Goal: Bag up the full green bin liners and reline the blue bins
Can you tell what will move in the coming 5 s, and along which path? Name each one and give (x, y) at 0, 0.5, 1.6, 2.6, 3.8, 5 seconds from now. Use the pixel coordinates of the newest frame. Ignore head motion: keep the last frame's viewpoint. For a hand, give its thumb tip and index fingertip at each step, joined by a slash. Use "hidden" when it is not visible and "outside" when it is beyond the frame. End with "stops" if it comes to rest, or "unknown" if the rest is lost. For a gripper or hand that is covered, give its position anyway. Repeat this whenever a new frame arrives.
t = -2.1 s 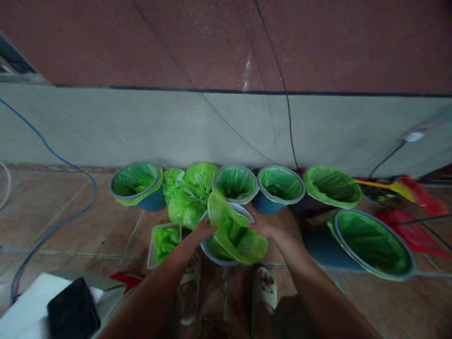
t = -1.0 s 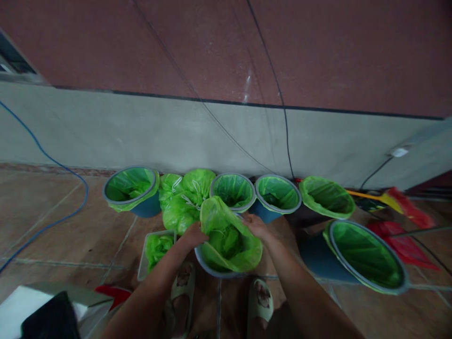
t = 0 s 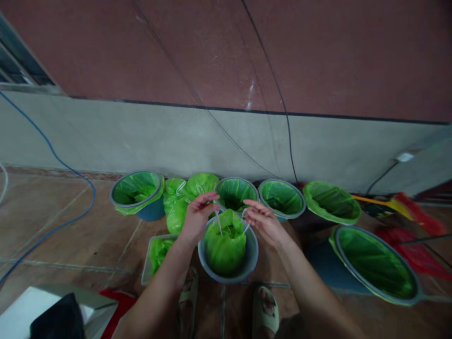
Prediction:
full green drawstring bin liner: (226, 245) (232, 249) (226, 251) (227, 257) (227, 251) (226, 255)
left hand: (219, 206)/(218, 195) (237, 218)/(242, 218) (241, 241)/(249, 247) (231, 233)/(240, 232) (225, 221)/(226, 228) (234, 227)/(231, 227)
right hand: (247, 214)/(244, 204) (242, 213)/(239, 218) (258, 204)/(252, 193) (241, 228)/(237, 225) (247, 222)/(246, 228) (234, 224)/(235, 229)

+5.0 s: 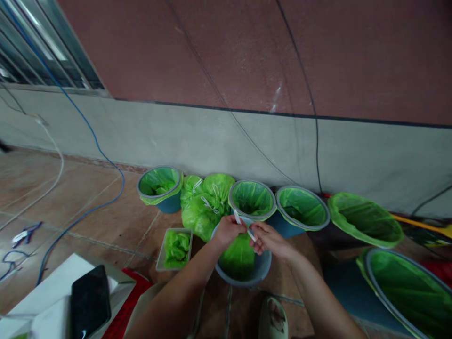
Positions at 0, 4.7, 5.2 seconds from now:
full green drawstring bin liner: (238, 255) (192, 190) (192, 190)
empty green bin liner: (177, 246) (144, 244) (147, 222)
left hand: (248, 229)/(245, 229) (193, 200)/(191, 194) (180, 198)/(166, 178)

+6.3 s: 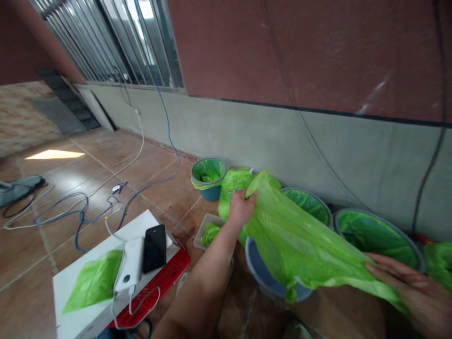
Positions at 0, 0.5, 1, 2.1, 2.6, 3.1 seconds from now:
empty green bin liner: (300, 240) (299, 243) (287, 228) (304, 247) (305, 243) (312, 246)
left hand: (257, 193)/(258, 197) (242, 186)/(243, 192) (226, 184)/(227, 186) (290, 217)/(298, 217) (285, 212)/(296, 209) (280, 217)/(292, 213)

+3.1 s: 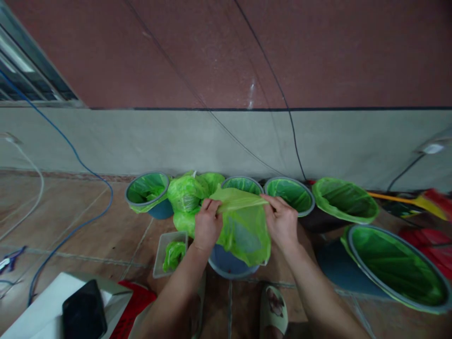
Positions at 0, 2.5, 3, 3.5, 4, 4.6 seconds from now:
empty green bin liner: (242, 226) (217, 286) outside outside outside (222, 320)
left hand: (215, 213)/(223, 205) (189, 239)/(185, 235) outside/(97, 308) outside outside/(96, 293) (93, 283)/(117, 274)
right hand: (267, 203)/(259, 196) outside/(211, 321) (221, 251)/(225, 239) (223, 260)/(222, 259) (283, 261)/(272, 229) (322, 264)/(311, 259)

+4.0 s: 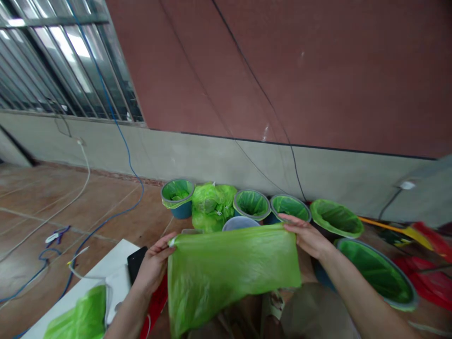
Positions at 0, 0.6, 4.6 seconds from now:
empty green bin liner: (230, 268) (249, 250) (245, 240)
left hand: (179, 247)/(177, 234) (189, 220)/(195, 221) (235, 231)/(239, 233)
right hand: (282, 226)/(277, 215) (304, 231)/(300, 232) (260, 238)/(254, 233)

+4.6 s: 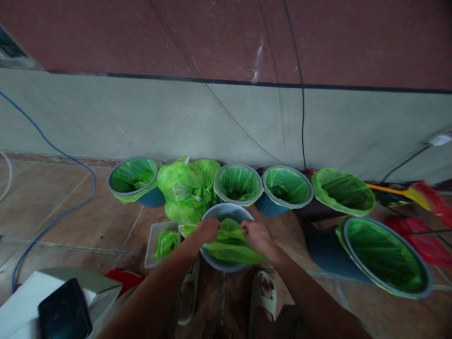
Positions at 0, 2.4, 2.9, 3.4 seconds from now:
left hand: (214, 232)/(220, 232) (196, 233)/(198, 238) unknown

